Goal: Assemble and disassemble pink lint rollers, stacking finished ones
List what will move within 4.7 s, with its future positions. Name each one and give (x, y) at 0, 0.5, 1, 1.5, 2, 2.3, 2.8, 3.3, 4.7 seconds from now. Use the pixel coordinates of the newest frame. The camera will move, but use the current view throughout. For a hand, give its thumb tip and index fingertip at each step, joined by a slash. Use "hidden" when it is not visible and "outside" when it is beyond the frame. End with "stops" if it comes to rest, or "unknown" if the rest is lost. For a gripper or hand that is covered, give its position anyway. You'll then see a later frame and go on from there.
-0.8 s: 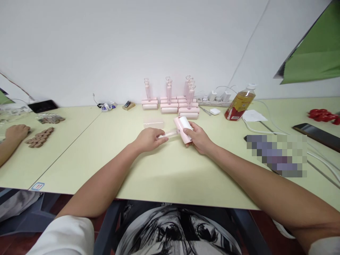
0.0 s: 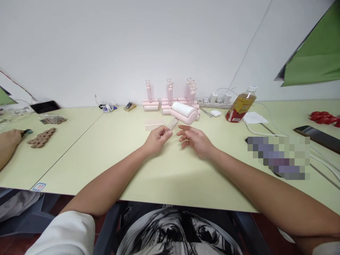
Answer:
pink lint roller head with white roll: (183, 113) (185, 121) (174, 132) (171, 137) (173, 138) (175, 130) (170, 120) (171, 114) (170, 114)
clear roller handle with pink heart loop: (171, 126) (189, 147) (192, 150) (189, 152) (190, 155) (192, 147) (168, 105) (170, 99) (171, 99)
translucent roller cover: (153, 127) (153, 127) (160, 128) (164, 128) (172, 132) (176, 126) (176, 121) (175, 115) (173, 115)
left hand: (173, 133)/(171, 136) (155, 131)/(154, 119) (157, 134)/(156, 125) (161, 126)/(162, 124) (171, 135)/(172, 129) (190, 156)/(193, 148) (167, 104)/(165, 107) (169, 98)/(169, 99) (144, 104)/(144, 106)
right hand: (187, 128)/(179, 128) (181, 133)/(178, 137) (178, 138)/(175, 142) (175, 143)/(175, 147) (175, 143)/(177, 147) (179, 132)/(177, 139) (177, 133)/(173, 139) (174, 137)/(172, 141) (173, 139)/(171, 140)

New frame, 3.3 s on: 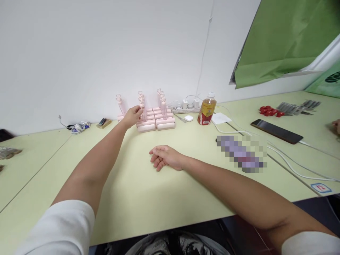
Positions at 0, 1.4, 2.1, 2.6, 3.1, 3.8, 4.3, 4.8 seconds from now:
pink lint roller with heart handle: hidden (122, 125) (157, 142) (161, 140) (155, 141) stops
translucent roller cover: hidden hidden hidden (134, 142) (153, 144) (127, 151) hidden hidden
white adhesive roll: hidden hidden hidden hidden (151, 140) (114, 132) (145, 135) (156, 144)
pink roller frame: hidden hidden (135, 136) (131, 135) (142, 139) (103, 134) (136, 137) (152, 150)
clear handle tube: hidden hidden (120, 128) (112, 131) (124, 137) (93, 138) (119, 136) (142, 165)
pink heart loop cap: hidden hidden (109, 122) (98, 126) (111, 136) (83, 141) (106, 134) (130, 180)
left hand: (142, 110)/(144, 112) (119, 119)/(118, 121) (137, 136)/(135, 131) (131, 135)/(130, 128) (148, 146)/(140, 131) (107, 130)/(105, 127) (137, 140)/(129, 126) (133, 141)/(134, 135)
right hand: (151, 150)/(150, 155) (149, 153)/(149, 154) (162, 143)/(163, 135) (172, 132)/(174, 125) (153, 151)/(154, 139) (140, 149)/(138, 146) (137, 146)/(140, 136) (156, 148)/(155, 148)

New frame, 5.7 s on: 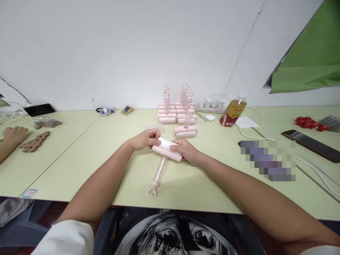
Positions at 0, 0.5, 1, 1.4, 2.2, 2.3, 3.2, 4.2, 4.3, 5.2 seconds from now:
white adhesive roll: (168, 145) (173, 138) (173, 137) (170, 141) (186, 135) (185, 135) (175, 137) (181, 125) stops
clear handle tube: (160, 171) (166, 173) stops
pink heart loop cap: (154, 189) (164, 192) stops
round pink end cap: hidden hidden hidden hidden hidden hidden (161, 134) (171, 138) (175, 141) (157, 138)
round pink end cap: hidden hidden hidden hidden hidden hidden (188, 140) (183, 143) (182, 143) hidden
left hand: (163, 143)/(156, 140) (162, 149)/(159, 143) (152, 133)/(152, 125) (153, 134)/(157, 127) (152, 136)/(156, 126) (153, 136)/(157, 127) (166, 139)/(161, 133) (177, 141)/(176, 134) (180, 147)/(180, 135) (161, 142)/(161, 138)
right hand: (169, 147)/(170, 149) (172, 140)/(173, 141) (177, 141)/(173, 139) (174, 143)/(170, 140) (189, 132)/(187, 133) (188, 133)/(186, 134) (185, 136)/(177, 133) (181, 132)/(179, 132) (180, 133)/(178, 132) (184, 132)/(182, 128)

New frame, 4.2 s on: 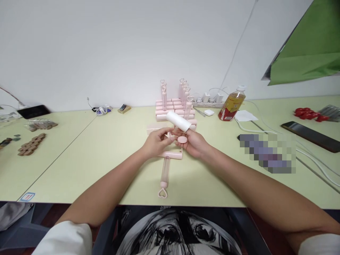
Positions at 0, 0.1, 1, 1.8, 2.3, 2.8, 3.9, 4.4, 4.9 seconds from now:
white adhesive roll: (179, 121) (178, 121) (180, 121) (175, 127) (170, 131) (135, 122) (142, 123) stops
clear handle tube: (165, 171) (165, 171) (165, 171) (165, 171) (165, 171) (165, 171) (172, 174) (172, 174) (172, 171)
pink heart loop cap: (163, 190) (163, 190) (163, 190) (163, 190) (163, 190) (163, 190) (178, 194) (177, 194) (177, 191)
round pink end cap: (169, 135) (173, 138) (156, 136) (154, 141) stops
round pink end cap: (182, 140) (180, 140) hidden (162, 142) (162, 142) (162, 142) (161, 139) (162, 140) hidden
left hand: (175, 138)/(174, 131) (179, 144)/(178, 132) (160, 139)/(159, 136) (154, 140)/(153, 141) (163, 128)/(160, 124) (132, 115)/(126, 115) (161, 138)/(159, 141) (160, 139)/(159, 143) (168, 151)/(162, 154)
right hand: (180, 129)/(177, 129) (179, 130)/(176, 129) (182, 129)/(180, 124) (180, 130)/(177, 130) (177, 133)/(173, 136) (168, 149)/(166, 145) (167, 157)/(164, 160) (167, 156)/(165, 160) (168, 153)/(168, 157)

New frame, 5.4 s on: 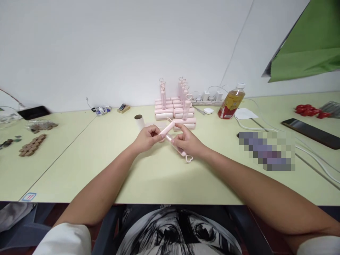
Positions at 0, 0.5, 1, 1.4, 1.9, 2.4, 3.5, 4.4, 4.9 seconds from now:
pink roller frame: (166, 131) (162, 140) (162, 140) (160, 140) (156, 126) (161, 133) (161, 135) (159, 132) (159, 132)
clear handle tube: (176, 146) (175, 143) (175, 143) (173, 142) (163, 151) (163, 153) stops
left hand: (166, 135)/(160, 137) (164, 140)/(166, 134) (165, 140)/(168, 138) (166, 139)/(166, 138) (152, 127)/(155, 126) (155, 134)/(156, 135) (160, 141)/(157, 142) (154, 140)/(151, 141) (151, 137)/(147, 143)
right hand: (170, 139)/(173, 126) (172, 144)/(167, 142) (171, 144)/(167, 142) (172, 143)/(168, 141) (170, 152)/(165, 151) (168, 154)/(164, 153) stops

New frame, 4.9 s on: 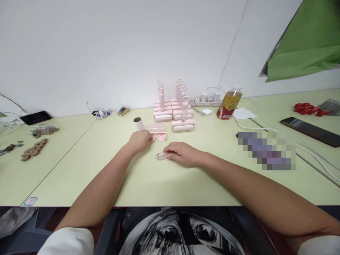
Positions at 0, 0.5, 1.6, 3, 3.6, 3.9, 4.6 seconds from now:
clear handle tube: (162, 156) (164, 151) (165, 145) (161, 140) (167, 156) (166, 154) hidden
pink heart loop cap: hidden hidden (171, 142) (176, 139) (175, 141) (172, 140) (136, 120)
left hand: (150, 139)/(147, 145) (168, 153)/(164, 152) (170, 147)/(167, 148) (165, 139)/(159, 129) (178, 153)/(172, 151) (174, 150)/(171, 145) (142, 128)/(134, 128)
right hand: (167, 156)/(164, 155) (168, 151)/(167, 152) (170, 137)/(174, 148) (172, 134)/(178, 142) (172, 139)/(180, 143) (174, 139)/(174, 136) (172, 141)/(171, 139)

